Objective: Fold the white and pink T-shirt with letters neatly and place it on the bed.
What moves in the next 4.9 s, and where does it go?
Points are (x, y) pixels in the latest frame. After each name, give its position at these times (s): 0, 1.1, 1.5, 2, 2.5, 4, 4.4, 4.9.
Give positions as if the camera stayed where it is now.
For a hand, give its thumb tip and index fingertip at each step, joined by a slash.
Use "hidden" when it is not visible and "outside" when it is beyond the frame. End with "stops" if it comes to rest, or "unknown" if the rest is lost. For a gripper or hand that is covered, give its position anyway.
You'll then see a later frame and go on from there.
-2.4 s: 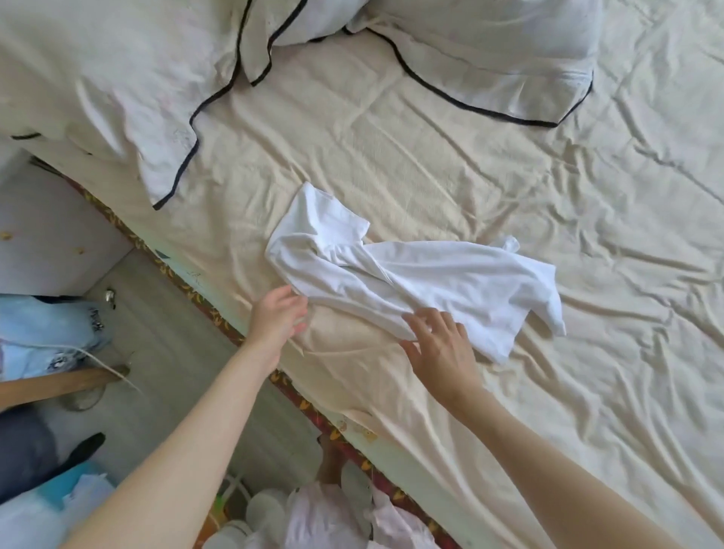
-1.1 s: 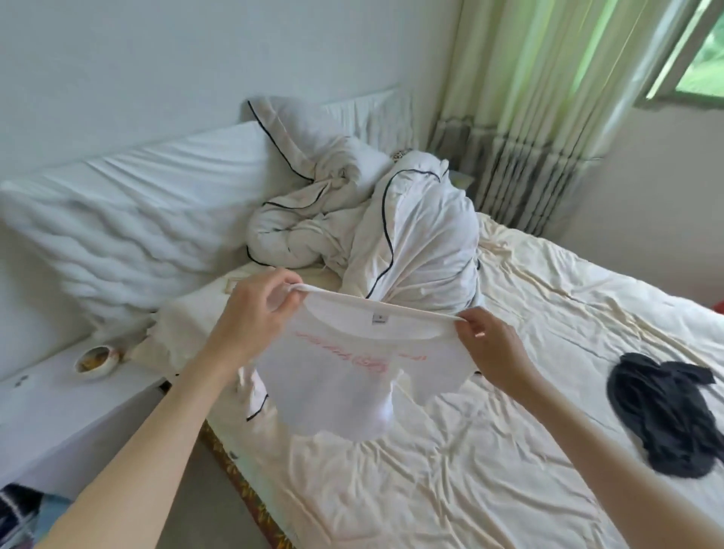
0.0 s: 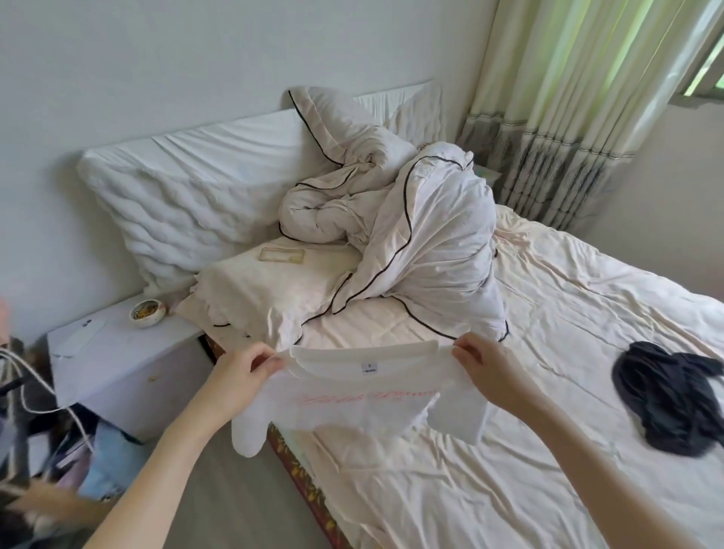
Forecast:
white T-shirt with pink lettering: (362, 398) (375, 419) (376, 411) (374, 409) (379, 404) (371, 403) (369, 420) (370, 417)
left hand: (284, 354)/(281, 365) (330, 323)/(327, 327) (342, 320)/(337, 324) (335, 327)/(331, 323) (322, 335)/(326, 338) (326, 352)/(329, 343) (377, 387)/(378, 370) (380, 384)/(378, 367)
right hand: (455, 346)/(454, 355) (431, 328)/(433, 334) (419, 328)/(419, 333) (408, 335)/(410, 329) (345, 383)/(350, 370) (353, 377)/(359, 367) (446, 381)/(453, 390) (442, 379)/(437, 375)

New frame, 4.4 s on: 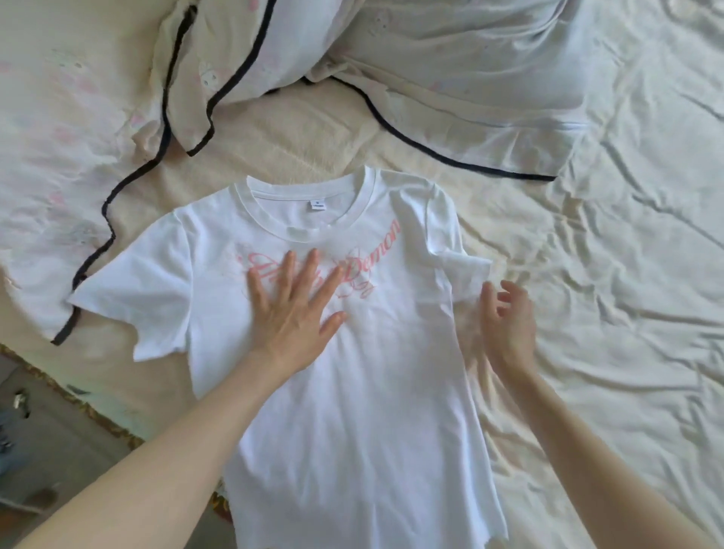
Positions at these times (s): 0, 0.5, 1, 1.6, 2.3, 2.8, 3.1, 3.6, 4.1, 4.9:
white T-shirt with pink lettering: (334, 362) (342, 356) (344, 353) (349, 350) (354, 341) (353, 342) (356, 336) (345, 351) (341, 356) (312, 367)
left hand: (338, 315)/(334, 271) (344, 306)/(333, 264) (343, 308)/(332, 263) (316, 259)/(318, 251) (419, 189)/(415, 172) (407, 206)/(391, 208) (405, 229)/(417, 205) (369, 312)/(371, 277) (179, 382)/(180, 345) (200, 332)/(215, 309)
right hand: (486, 280)/(492, 286) (470, 269)/(459, 262) (499, 228)/(487, 256) (415, 325)/(406, 319) (452, 288)/(451, 303) (444, 291)/(448, 299) (427, 301)/(431, 272) (405, 338)/(410, 302) (295, 390)/(300, 346) (283, 372)/(290, 328)

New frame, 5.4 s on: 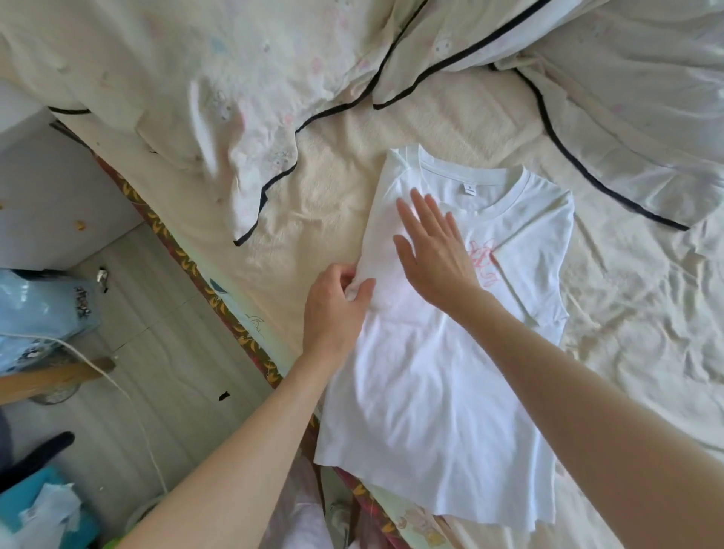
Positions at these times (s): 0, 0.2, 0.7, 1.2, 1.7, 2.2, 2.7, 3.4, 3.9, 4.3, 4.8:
white T-shirt with pink lettering: (447, 334) (441, 327) (448, 330) (448, 330) (449, 333) (477, 355) (470, 284) (483, 281) (464, 245) stops
left hand: (368, 274)/(357, 269) (349, 272)/(350, 272) (349, 327)/(345, 329) (323, 427)/(323, 441) (317, 456)/(317, 471) (324, 435)/(313, 413) (360, 301)/(342, 276) (365, 221)/(365, 221) (355, 141)/(353, 144) (356, 206)/(336, 207) (357, 272)/(347, 293)
right hand: (399, 233)/(404, 193) (376, 217)/(380, 178) (394, 307)/(398, 266) (510, 467)/(502, 454) (557, 493)/(554, 501) (602, 472)/(610, 481) (588, 337)/(586, 323) (615, 276)/(614, 283) (592, 189)/(594, 203) (582, 264)/(568, 271) (568, 318)/(568, 311)

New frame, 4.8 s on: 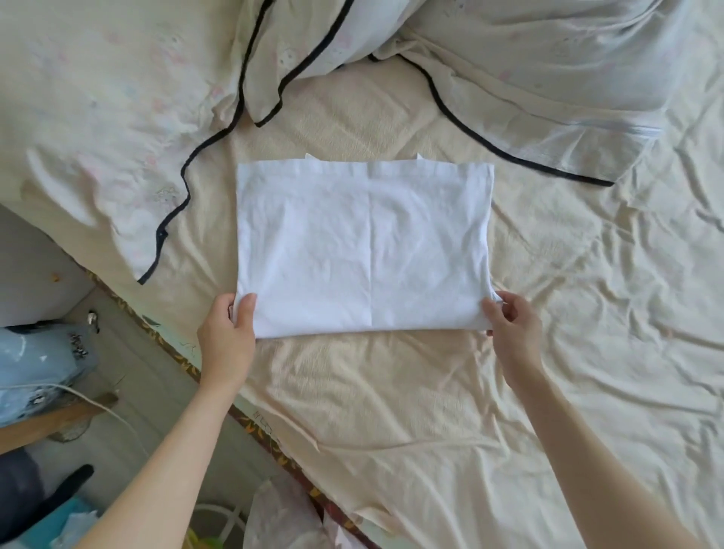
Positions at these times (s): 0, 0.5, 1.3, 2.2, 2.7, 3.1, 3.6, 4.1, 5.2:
white T-shirt with pink lettering: (366, 247) (366, 323) (435, 318) (406, 352) (362, 321) (354, 319) (367, 374) outside outside
left hand: (250, 291)/(249, 312) (251, 373)/(244, 373) (443, 394)/(445, 376) (323, 369)/(325, 372) (266, 297)/(267, 300) (275, 330)/(273, 327) (256, 353)/(256, 342) outside/(441, 526) outside
right hand: (487, 298)/(487, 292) (473, 369)/(489, 346) (490, 371)/(480, 373) (428, 430)/(433, 429) (456, 279)/(463, 272) (419, 280)/(435, 261) (471, 344)/(478, 319) outside outside

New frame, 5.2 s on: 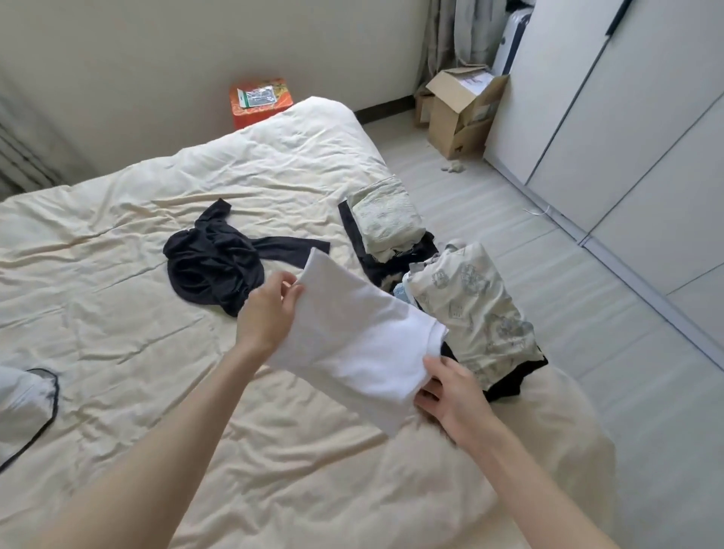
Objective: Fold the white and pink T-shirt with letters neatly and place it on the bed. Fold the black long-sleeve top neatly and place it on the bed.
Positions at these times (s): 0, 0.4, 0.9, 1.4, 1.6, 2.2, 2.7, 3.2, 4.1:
white T-shirt with pink lettering: (356, 340) (373, 215) (389, 208) (388, 210) (388, 210) (388, 210) (388, 210) (388, 210) hidden
black long-sleeve top: (217, 263) (217, 263) (217, 263) (217, 263) (217, 263) (225, 262) (218, 287) (180, 320) outside
left hand: (297, 282)/(294, 283) (350, 152)/(345, 153) (385, 231)/(387, 222) (311, 313)/(300, 295) (254, 367)/(231, 334) (250, 373)/(224, 339) (209, 352)/(211, 332) (82, 318)/(86, 306) unknown
right hand: (422, 360)/(411, 356) (395, 250)/(394, 244) (410, 237)/(418, 239) (350, 266)/(361, 256) (311, 280)/(317, 263) (241, 307)/(242, 307) (237, 338)/(241, 344) (96, 302)/(75, 313) unknown

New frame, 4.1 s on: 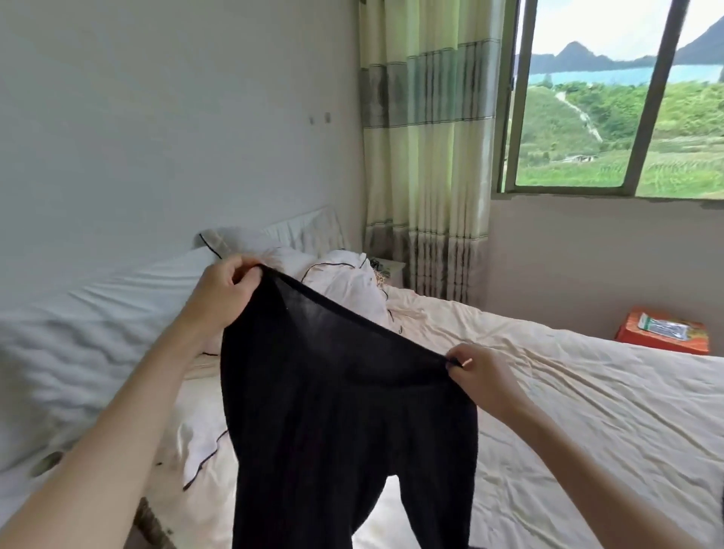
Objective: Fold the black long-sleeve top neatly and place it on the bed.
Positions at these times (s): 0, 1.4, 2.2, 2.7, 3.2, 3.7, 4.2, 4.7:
black long-sleeve top: (345, 424) (181, 383) (167, 540) (252, 463) (290, 462) (299, 468) (285, 461) (279, 480)
left hand: (260, 264)/(272, 264) outside (49, 372)/(46, 381) (205, 378)/(208, 383) (253, 399)/(254, 403) (263, 410)/(263, 414) (246, 466)/(247, 459) (243, 476)/(246, 482)
right hand: (447, 366)/(441, 367) (266, 217)/(302, 250) (277, 346)/(300, 368) (318, 360)/(328, 373) (332, 390)/(336, 395) (335, 401)/(339, 406) (321, 457)/(326, 449) (301, 527)/(306, 508)

